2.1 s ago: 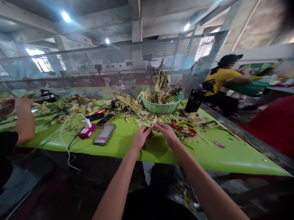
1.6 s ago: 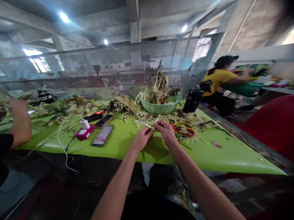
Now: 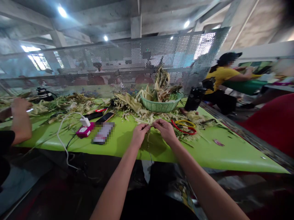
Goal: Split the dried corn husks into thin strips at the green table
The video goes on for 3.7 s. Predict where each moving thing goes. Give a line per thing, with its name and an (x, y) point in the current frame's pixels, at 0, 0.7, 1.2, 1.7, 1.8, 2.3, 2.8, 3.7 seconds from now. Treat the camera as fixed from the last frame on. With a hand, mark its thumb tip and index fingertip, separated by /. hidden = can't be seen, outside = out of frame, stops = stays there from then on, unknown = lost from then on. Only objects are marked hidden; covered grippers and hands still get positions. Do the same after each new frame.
pale dried corn husk strips with a thin stem: (151, 126) (149, 125) (149, 125) (146, 124) (146, 124) (149, 122) (149, 112) (149, 114)
left hand: (151, 125)/(151, 127) (148, 124)/(148, 122) (148, 124)/(148, 124) (145, 121)/(145, 124) (145, 121)/(145, 124) (151, 122)/(150, 121) (149, 110)/(150, 111) (150, 114)/(149, 114)
right hand: (153, 122)/(154, 126) (151, 125)/(153, 121) (151, 126)/(153, 121) (148, 127)/(149, 122) (148, 127)/(148, 123) (151, 123)/(150, 125) (152, 111)/(152, 115) (150, 110)/(151, 113)

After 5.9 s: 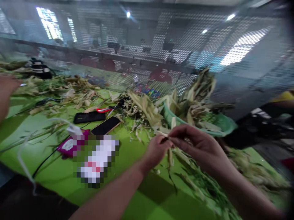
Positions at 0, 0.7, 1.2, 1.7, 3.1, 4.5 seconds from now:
pale dried corn husk strips with a thin stem: (170, 139) (179, 148) (177, 142) (176, 142) (172, 141) (174, 143)
left hand: (176, 139)/(176, 142) (185, 154)/(183, 152) (180, 145)/(177, 141) (178, 143)/(173, 138) (176, 139)/(173, 141) (180, 147)/(179, 143)
right hand: (171, 141)/(169, 138) (179, 142)/(181, 144) (187, 134)/(182, 132) (179, 142)/(177, 145) (178, 141)/(176, 141) (179, 140)/(180, 141)

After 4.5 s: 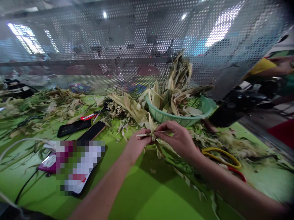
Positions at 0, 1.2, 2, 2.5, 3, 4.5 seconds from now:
left hand: (156, 138)/(157, 134) (153, 135)/(154, 138) (152, 135)/(154, 141) (152, 133)/(153, 131) (152, 138)/(151, 140) (157, 145)/(153, 140)
right hand: (156, 132)/(158, 132) (157, 132)/(157, 130) (154, 134)/(153, 133) (155, 132)/(156, 132) (156, 141)/(149, 139) (154, 137)/(153, 136)

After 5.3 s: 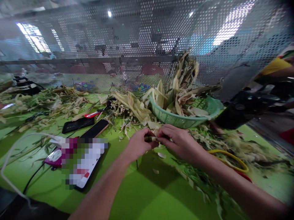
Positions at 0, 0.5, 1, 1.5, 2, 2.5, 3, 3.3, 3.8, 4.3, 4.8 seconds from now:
pale dried corn husk strips with a thin stem: (154, 139) (153, 141) (153, 141) (154, 142) (152, 139) (151, 137) (150, 135) (156, 130) (159, 135) (150, 130) (152, 130)
left hand: (159, 144)/(155, 139) (159, 146)/(153, 142) (160, 146)/(154, 142) (160, 147)/(157, 142) (158, 144)/(152, 141) (160, 144)/(154, 141) (160, 139)/(155, 137) (158, 134)/(158, 132) (164, 140)/(160, 138) (156, 131)/(148, 134) (154, 130)/(153, 130)
right hand: (159, 137)/(160, 141) (160, 139)/(158, 142) (158, 139)/(157, 142) (157, 140)/(158, 142) (158, 137)/(153, 137) (159, 140)/(152, 136) (158, 136)/(154, 134) (166, 126)/(165, 122) (161, 130)/(161, 132) (156, 137)/(159, 136) (160, 135)/(160, 140)

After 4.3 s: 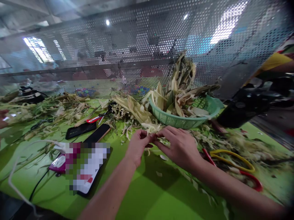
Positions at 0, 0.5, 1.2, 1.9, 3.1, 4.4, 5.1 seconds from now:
pale dried corn husk strips with a thin stem: (151, 133) (152, 132) (156, 135) (157, 139) (161, 145) (154, 135) (152, 133)
left hand: (156, 133)/(149, 136) (154, 132)/(153, 132) (156, 135)/(156, 134) (163, 142)/(162, 139) (168, 150)/(162, 155) (154, 131)/(155, 135) (150, 129)/(151, 133)
right hand: (157, 139)/(160, 139) (161, 138)/(161, 142) (160, 133)/(162, 136) (160, 134)/(161, 135) (159, 135)/(161, 139) (157, 137)/(161, 143) (162, 131)/(163, 136)

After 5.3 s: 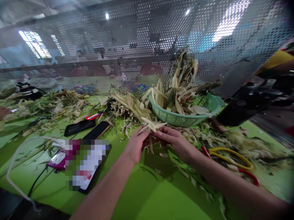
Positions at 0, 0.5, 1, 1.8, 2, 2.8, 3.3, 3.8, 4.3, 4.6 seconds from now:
pale dried corn husk strips with a thin stem: (152, 129) (152, 133) (152, 131) (157, 134) (159, 137) (156, 132) (152, 128) (154, 132) (151, 130) (152, 129)
left hand: (152, 129)/(152, 126) (154, 129)/(153, 132) (151, 128)/(151, 131) (159, 135)/(162, 138) (165, 140)/(168, 142) (156, 131)/(159, 132) (153, 128)/(156, 131) (153, 129)/(157, 131) (150, 127)/(149, 125) (151, 129)/(151, 127)
right hand: (157, 131)/(157, 135) (157, 135)/(160, 140) (159, 131)/(161, 136) (159, 130)/(157, 129) (158, 132)/(160, 134) (161, 129)/(165, 137) (163, 126)/(165, 135) (160, 132)/(164, 140) (156, 135)/(157, 137) (157, 134)/(159, 133)

